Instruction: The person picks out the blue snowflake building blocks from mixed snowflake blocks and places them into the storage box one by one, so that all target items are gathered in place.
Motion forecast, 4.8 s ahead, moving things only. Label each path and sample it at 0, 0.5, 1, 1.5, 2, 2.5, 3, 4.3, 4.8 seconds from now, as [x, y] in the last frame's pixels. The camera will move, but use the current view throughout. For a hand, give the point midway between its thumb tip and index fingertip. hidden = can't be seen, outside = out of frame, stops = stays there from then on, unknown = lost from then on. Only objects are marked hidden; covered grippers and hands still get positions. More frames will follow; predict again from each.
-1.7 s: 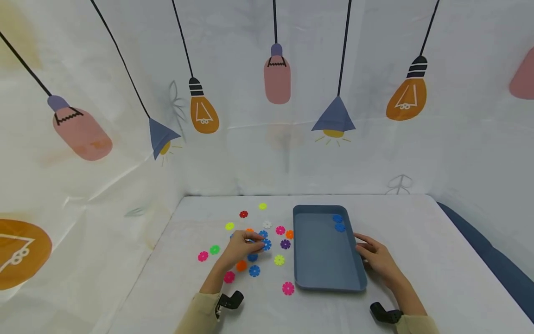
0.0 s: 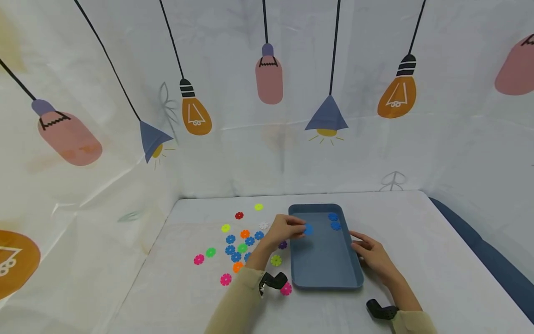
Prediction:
blue snowflake block: [308, 229] [321, 229] [332, 228] [336, 231] [337, 233] stops
left hand: [307, 228] [321, 227] [330, 227] [334, 229] [338, 232] [337, 236] [340, 238] stops

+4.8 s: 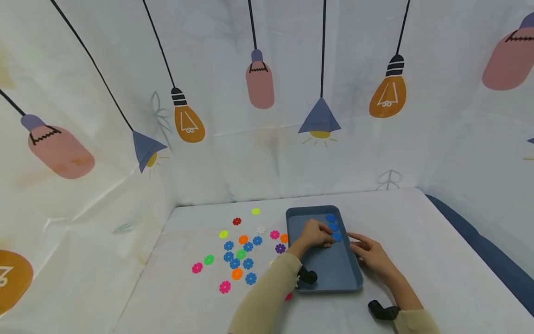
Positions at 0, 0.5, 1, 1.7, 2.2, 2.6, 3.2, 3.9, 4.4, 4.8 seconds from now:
left hand: [337, 241] [336, 241] [337, 242] [318, 230] [296, 236] [285, 243] [269, 255] [254, 269] [238, 278] [225, 277]

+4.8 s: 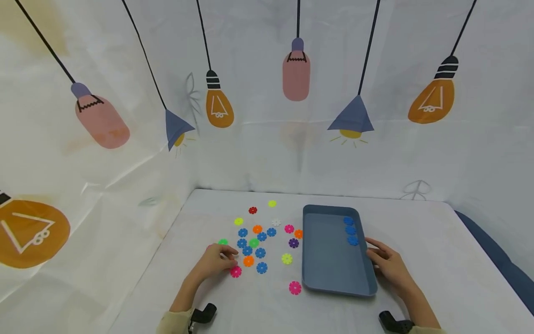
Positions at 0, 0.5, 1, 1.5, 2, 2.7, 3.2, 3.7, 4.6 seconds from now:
blue snowflake block: [242, 243] [242, 243] [242, 243] [242, 243] [242, 243] [242, 243] [244, 245] [246, 244] [261, 230]
left hand: [237, 264] [232, 254] [236, 244] [239, 249] [239, 248] [241, 249] [245, 249] [245, 245] [259, 232]

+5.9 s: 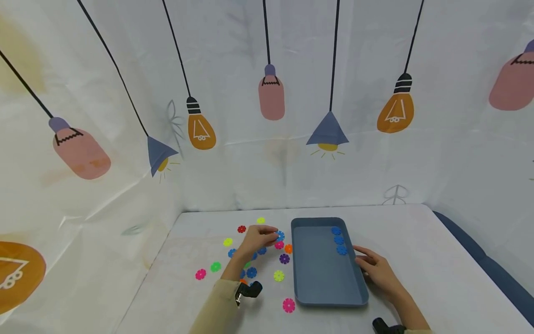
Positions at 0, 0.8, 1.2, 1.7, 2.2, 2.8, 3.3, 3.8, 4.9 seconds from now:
blue snowflake block: [279, 236] [298, 235] [307, 240] [318, 241] [327, 249] [335, 253] [340, 258] [344, 259] [345, 260]
left hand: [278, 236] [298, 235] [307, 238] [317, 241] [327, 250] [336, 253] [340, 257] [344, 258] [346, 263]

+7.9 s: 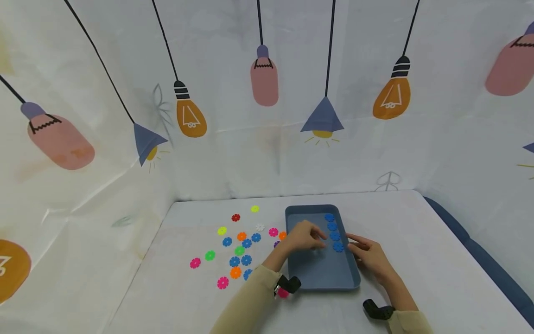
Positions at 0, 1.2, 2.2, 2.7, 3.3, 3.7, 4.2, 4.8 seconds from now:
left hand: [328, 246] [292, 256] [251, 276] [247, 282] [248, 282] [248, 281] [248, 278] [251, 270]

